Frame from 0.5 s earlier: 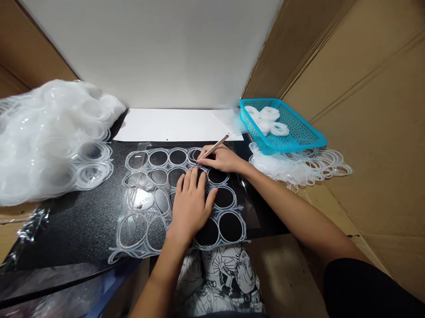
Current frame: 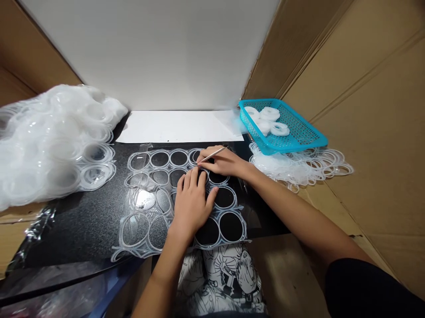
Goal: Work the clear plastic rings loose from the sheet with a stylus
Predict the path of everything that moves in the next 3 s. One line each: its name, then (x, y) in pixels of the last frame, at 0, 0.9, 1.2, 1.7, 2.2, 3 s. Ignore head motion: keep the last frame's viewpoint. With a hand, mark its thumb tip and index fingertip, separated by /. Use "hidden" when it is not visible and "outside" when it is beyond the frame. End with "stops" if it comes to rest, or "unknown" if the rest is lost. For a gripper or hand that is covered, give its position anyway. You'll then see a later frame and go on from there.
slim metal stylus: (211, 155) (212, 148) (208, 159) (199, 152) (211, 142) (323, 89)
clear plastic ring: (198, 157) (198, 157) (198, 157) (199, 158) (197, 157) (292, 122)
right hand: (199, 164)/(200, 166) (199, 161)/(200, 163) (199, 164)/(199, 167) (193, 154)/(196, 159) (198, 156)/(199, 159) (295, 112)/(293, 112)

